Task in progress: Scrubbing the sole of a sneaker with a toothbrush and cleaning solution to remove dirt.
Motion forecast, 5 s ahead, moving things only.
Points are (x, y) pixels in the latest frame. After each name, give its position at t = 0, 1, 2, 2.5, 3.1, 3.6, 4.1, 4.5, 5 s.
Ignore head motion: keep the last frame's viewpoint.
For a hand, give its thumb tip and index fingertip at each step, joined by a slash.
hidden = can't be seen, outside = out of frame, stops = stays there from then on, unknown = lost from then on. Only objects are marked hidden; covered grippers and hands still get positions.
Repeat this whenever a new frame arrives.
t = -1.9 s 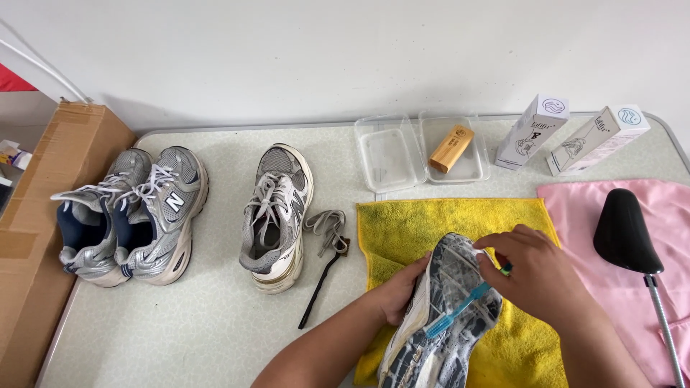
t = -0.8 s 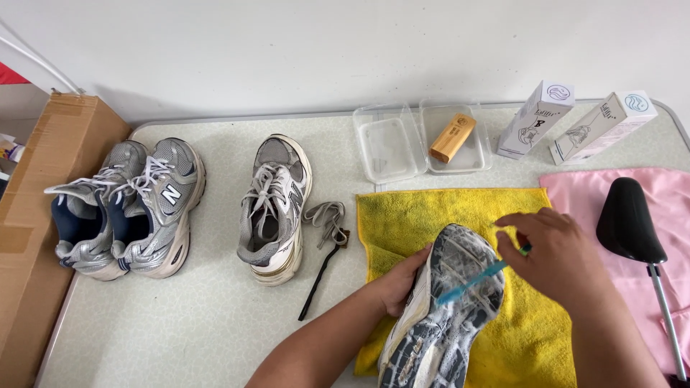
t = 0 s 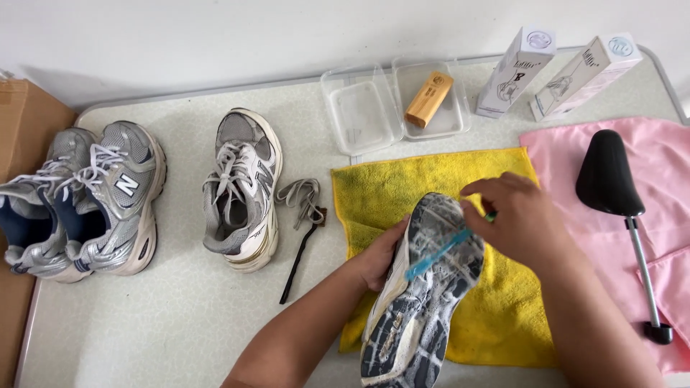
blue-green toothbrush: (451, 245) (448, 238) (471, 213) (491, 202) (466, 216) (463, 217) (465, 217) (502, 203) (491, 207)
right hand: (462, 204)/(461, 196) (461, 207)/(466, 204) (488, 176)/(494, 170) (510, 167)/(519, 165) (486, 182)/(496, 183) (483, 185)/(490, 185) (482, 185)/(487, 186) (525, 169)/(529, 167) (517, 176)/(513, 176)

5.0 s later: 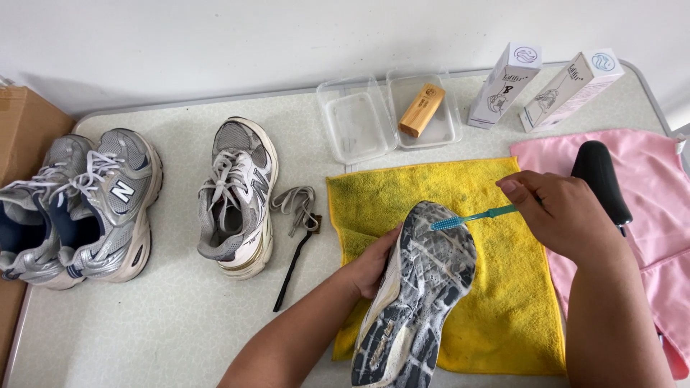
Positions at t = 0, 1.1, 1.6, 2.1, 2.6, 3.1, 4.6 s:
blue-green toothbrush: (483, 214) (473, 221) (479, 219) (492, 233) (477, 203) (504, 219) (471, 208)
right hand: (508, 184)/(505, 185) (487, 218)/(494, 224) (494, 214)/(504, 205) (509, 229)/(525, 234) (493, 199)/(500, 197) (518, 214)/(539, 232) (485, 207)/(499, 216)

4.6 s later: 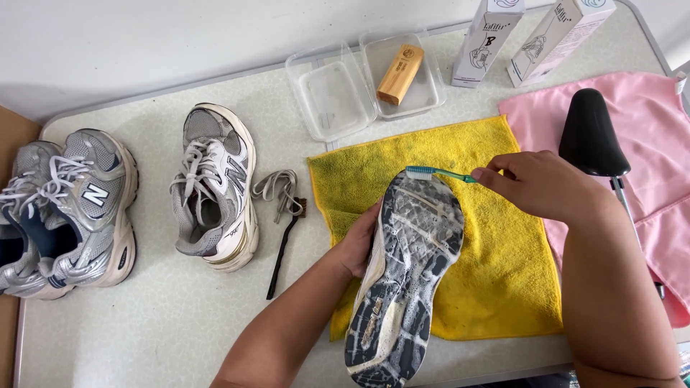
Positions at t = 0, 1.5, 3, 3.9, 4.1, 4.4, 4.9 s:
blue-green toothbrush: (458, 176) (492, 181) (467, 224) (471, 244) (493, 258) (463, 238) (479, 257)
left hand: (386, 201)/(424, 210) (389, 194)/(424, 214) (388, 201)/(430, 222) (385, 193)/(421, 214) (386, 191)/(411, 219) (385, 189)/(421, 211) (389, 192)/(418, 211)
right hand: (472, 173)/(488, 181) (508, 178)/(523, 202) (486, 228)/(477, 229) (494, 260)/(508, 271) (516, 275)/(531, 288) (483, 256)/(506, 274) (495, 277)/(505, 284)

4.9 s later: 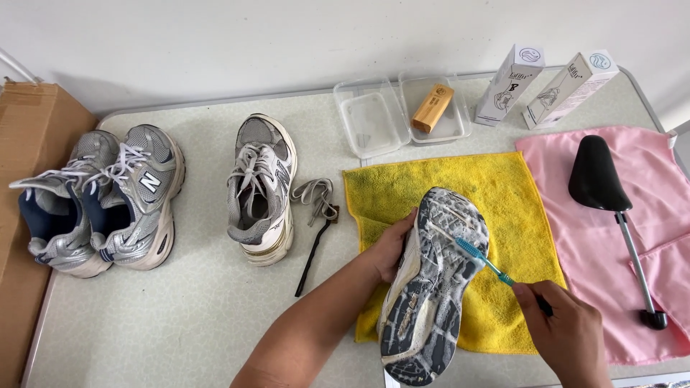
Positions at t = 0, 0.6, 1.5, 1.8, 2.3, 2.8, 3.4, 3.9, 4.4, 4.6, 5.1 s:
blue-green toothbrush: (500, 274) (483, 283) (480, 285) (480, 284) (487, 279) (491, 277) (485, 274) stops
right hand: (516, 293)/(524, 301) (496, 295)/(490, 296) (493, 296)/(488, 299) (493, 295)/(488, 299) (502, 296)/(501, 285) (500, 299)/(499, 288) (496, 296)/(496, 286) stops

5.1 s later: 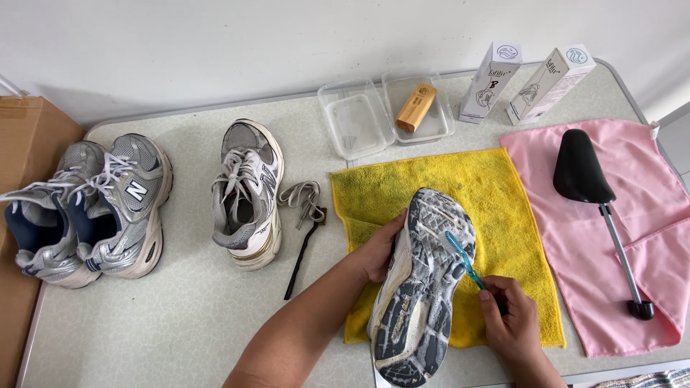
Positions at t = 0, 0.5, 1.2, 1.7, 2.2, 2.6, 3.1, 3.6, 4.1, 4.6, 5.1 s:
blue-green toothbrush: (473, 274) (474, 273) (475, 273) (478, 271) (478, 261) (473, 257) (491, 274) (497, 277) (468, 252) (478, 277) (477, 277)
right hand: (482, 293)/(482, 284) (484, 293)/(483, 284) (483, 292)/(482, 283) (491, 292)/(493, 282) (494, 284)/(492, 272) (488, 277)/(487, 265) (506, 299)/(504, 283) (513, 302)/(515, 285) (488, 275)/(482, 260) (481, 304)/(488, 282) (481, 298)/(484, 288)

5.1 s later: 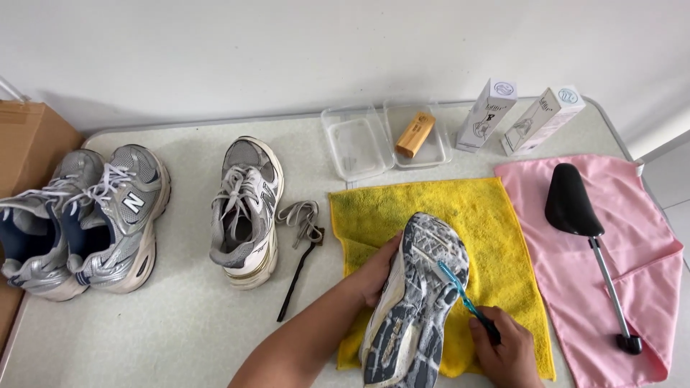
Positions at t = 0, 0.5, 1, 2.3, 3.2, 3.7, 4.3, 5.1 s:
blue-green toothbrush: (468, 302) (466, 298) (467, 300) (452, 241) (468, 262) (490, 297) (469, 285) (478, 292)
right hand: (472, 323)/(475, 312) (470, 319)/(468, 311) (478, 321)/(469, 314) (479, 257)/(463, 243) (495, 283)/(481, 261) (519, 322)/(505, 298) (495, 311)/(484, 291) (483, 310)/(483, 303)

